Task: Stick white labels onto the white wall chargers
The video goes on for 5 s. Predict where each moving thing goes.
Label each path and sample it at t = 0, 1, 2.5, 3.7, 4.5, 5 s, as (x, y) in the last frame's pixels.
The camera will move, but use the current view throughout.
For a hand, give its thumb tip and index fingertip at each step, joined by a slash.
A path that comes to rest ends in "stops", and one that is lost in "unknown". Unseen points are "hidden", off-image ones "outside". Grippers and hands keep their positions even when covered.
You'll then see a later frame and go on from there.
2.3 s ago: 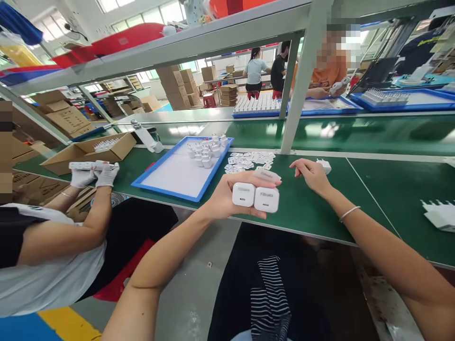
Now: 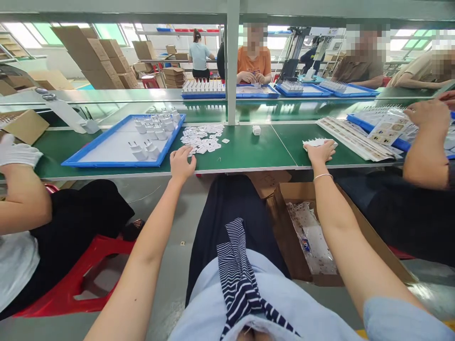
left hand: (193, 155)/(193, 148) (192, 154)/(194, 148) (220, 123)/(224, 124) (229, 141)/(241, 129) (236, 134)/(237, 129) (235, 144)/(238, 128)
right hand: (304, 148)/(322, 142) (298, 147)/(317, 139) (228, 138)/(232, 126) (242, 123)/(244, 125) (245, 125)/(244, 124) (244, 126)/(244, 125)

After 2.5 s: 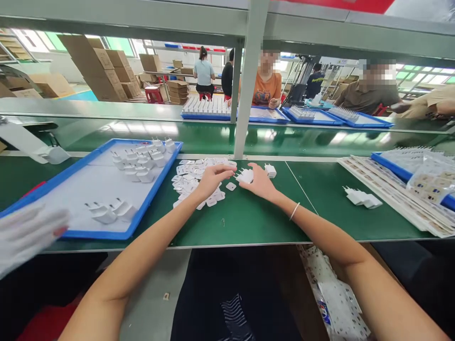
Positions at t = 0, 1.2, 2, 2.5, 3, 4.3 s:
white wall charger: (243, 178) (246, 184) (243, 176) (245, 183) (238, 173) (230, 189)
white wall charger: (248, 174) (251, 178) (252, 174) (252, 174) (248, 170) (241, 181)
white square label: hidden (258, 166) (260, 166) (258, 168) (259, 164) (246, 181)
left hand: (233, 172)/(237, 172) (240, 186)/(256, 170) (250, 180)/(250, 171) (248, 191)/(251, 170) (247, 175)/(247, 166) (241, 189)/(242, 174)
right hand: (240, 184)/(245, 166) (257, 165)/(261, 168) (261, 166)/(261, 167) (260, 169)/(261, 168) (260, 164)/(262, 166) (246, 184)/(253, 178)

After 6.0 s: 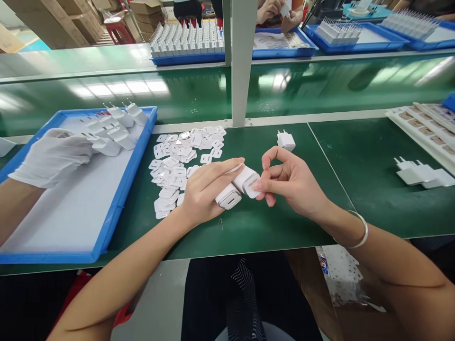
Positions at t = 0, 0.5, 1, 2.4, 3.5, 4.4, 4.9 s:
white wall charger: (228, 196) (229, 191) (224, 187) (217, 172) (232, 188) stops
white wall charger: (246, 180) (246, 179) (247, 178) (236, 166) (249, 178) (249, 180) (251, 182)
white square label: (252, 187) (251, 180) (249, 178) (239, 165) hidden hidden hidden
white square label: hidden hidden hidden (264, 151) (237, 189) (239, 195) (236, 191)
left hand: (238, 187)/(248, 171) (245, 188)/(247, 170) (251, 194)/(251, 175) (238, 179)/(233, 162) (244, 184)/(243, 177) (241, 186)/(244, 176) (244, 188)/(245, 181)
right hand: (250, 188)/(268, 171) (247, 182)/(268, 172) (248, 178)/(256, 163) (259, 150)/(255, 156) (240, 193)/(240, 180) (239, 196)/(246, 180) (237, 195)/(244, 180)

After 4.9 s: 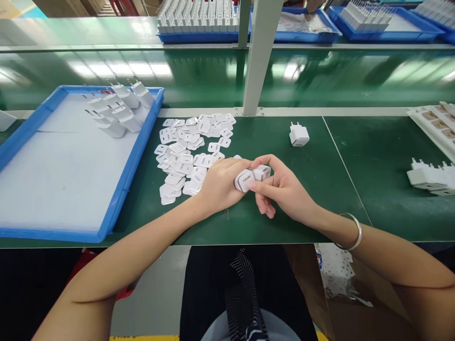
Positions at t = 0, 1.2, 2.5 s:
white wall charger: (244, 181) (234, 174) (243, 162)
white wall charger: (261, 173) (259, 173) (264, 159)
white square label: (246, 181) (235, 174) hidden
left hand: (253, 179)/(255, 172) (260, 185)/(261, 164) (239, 171)/(238, 163)
right hand: (248, 185)/(255, 171) (261, 160)/(252, 158) (250, 169)/(271, 142)

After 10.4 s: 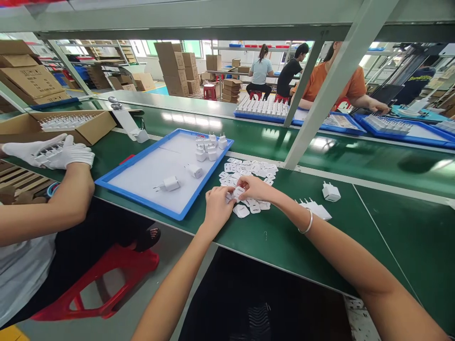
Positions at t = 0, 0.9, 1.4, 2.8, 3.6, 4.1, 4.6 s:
white wall charger: (310, 210) (310, 210) (310, 210) (310, 206) (290, 185) (284, 179) (287, 185)
white wall charger: (317, 210) (317, 210) (317, 210) (321, 202) (318, 192) (302, 178) (306, 187)
small stack of white labels: (237, 192) (270, 212) (273, 209) hidden hidden hidden (323, 200)
left hand: (233, 200)/(235, 192) (269, 212)/(270, 212) (273, 214)/(273, 208) (305, 209)/(314, 202) (311, 201)/(303, 184) (309, 191)/(304, 178) (310, 200)/(304, 188)
right hand: (239, 200)/(238, 191) (273, 220)/(270, 216) (276, 212)/(275, 211) (316, 207)/(304, 197) (312, 200)/(313, 194) (326, 205)/(325, 187) (322, 203)/(323, 205)

